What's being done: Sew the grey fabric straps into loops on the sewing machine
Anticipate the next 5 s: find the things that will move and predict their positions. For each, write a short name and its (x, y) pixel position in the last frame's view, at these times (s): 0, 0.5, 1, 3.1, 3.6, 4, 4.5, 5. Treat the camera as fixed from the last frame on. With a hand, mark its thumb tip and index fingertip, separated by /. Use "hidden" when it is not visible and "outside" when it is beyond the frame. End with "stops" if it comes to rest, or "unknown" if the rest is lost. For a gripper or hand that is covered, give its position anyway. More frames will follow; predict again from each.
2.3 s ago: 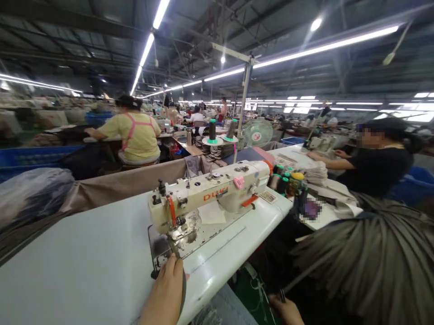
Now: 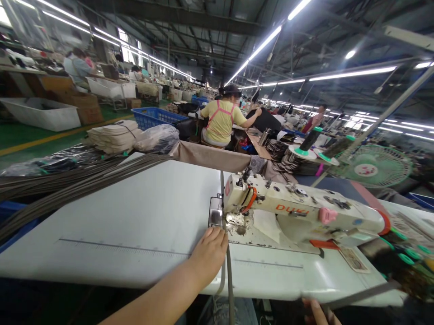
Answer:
grey fabric strap: (228, 253) (225, 230) (224, 186) (224, 181) (222, 184) (215, 179) (192, 188) (176, 197)
grey fabric strap: hidden hidden hidden (230, 249) (230, 249) (231, 248) (230, 237) (230, 237)
small thread snips: hidden hidden hidden (235, 269) (235, 266) (241, 266) (213, 243) (200, 227)
left hand: (223, 244)/(228, 234) (223, 243)/(227, 236) (223, 245)/(227, 237) (224, 204)/(227, 199) (223, 203)/(225, 200) (220, 194)/(216, 197) (201, 200)/(197, 203) (185, 221)/(182, 219)

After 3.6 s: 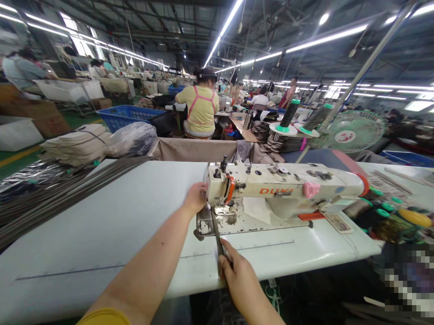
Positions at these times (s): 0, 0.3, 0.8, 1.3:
grey fabric strap: (206, 176) (198, 173) (171, 188) (151, 202)
grey fabric strap: (219, 242) (219, 242) (215, 232) (215, 232)
small thread snips: (227, 256) (232, 256) (199, 241) (183, 227)
left hand: (210, 195)/(212, 192) (205, 187)/(202, 191) (182, 199)/(180, 202) (164, 225)/(162, 223)
right hand: (223, 256)/(218, 239) (228, 254)/(224, 239) (202, 242)/(196, 251) (185, 220)/(179, 231)

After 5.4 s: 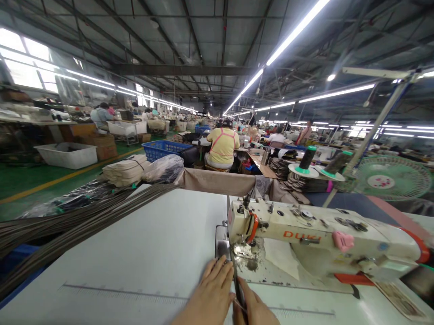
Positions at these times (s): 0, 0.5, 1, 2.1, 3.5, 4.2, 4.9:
grey fabric strap: (235, 275) (235, 275) (229, 207) (226, 210) (205, 220) (199, 250) (169, 262)
small thread snips: hidden (249, 301) (251, 305) (254, 307) (252, 306) (255, 309) outside
left hand: (230, 289)/(235, 267) (234, 290)/(234, 267) (232, 284)/(233, 262) (224, 241)/(230, 237) (223, 259)/(224, 260) (232, 285)/(235, 262) (239, 296)/(237, 274)

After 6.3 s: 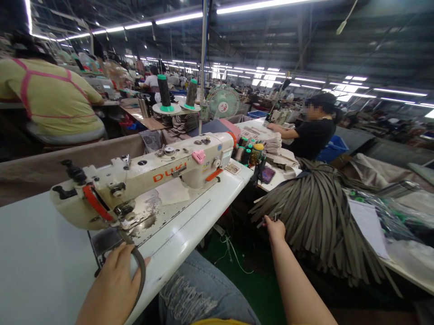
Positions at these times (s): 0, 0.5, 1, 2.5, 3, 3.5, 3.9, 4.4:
grey fabric strap: (142, 271) (141, 267) (137, 265) (146, 258) (126, 239) (82, 199) (79, 195) (80, 190)
grey fabric strap: (273, 215) (252, 227) (267, 209) (228, 189) (206, 207) (178, 232) (171, 239) (165, 243)
small thread snips: (275, 219) (230, 247) (252, 224) (233, 212) (217, 227) (195, 247) (189, 251) (185, 251)
left hand: (144, 257)/(134, 243) (144, 259)/(134, 244) (138, 256)/(140, 246) (128, 255)/(135, 240) (127, 255)/(133, 240) (133, 250)/(133, 242) (129, 249)/(130, 239) (126, 247)/(126, 233)
right hand: (265, 216)/(266, 219) (228, 240)/(228, 245) (245, 217)/(245, 226) (219, 210)/(221, 210) unknown

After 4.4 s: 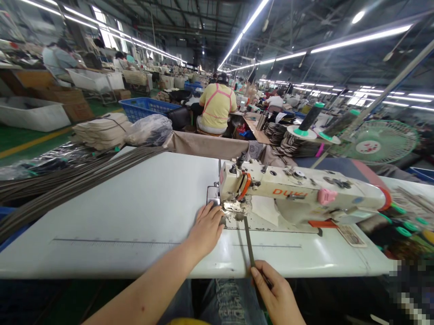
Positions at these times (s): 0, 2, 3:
grey fabric strap: (220, 169) (219, 169) (179, 181)
grey fabric strap: (250, 251) (224, 230) (228, 224)
small thread snips: (265, 279) (231, 241) hidden
left hand: (221, 224)/(225, 214) (219, 188)/(221, 187) (189, 196)/(187, 199)
right hand: (252, 269)/(252, 277) (229, 242)/(227, 226) unknown

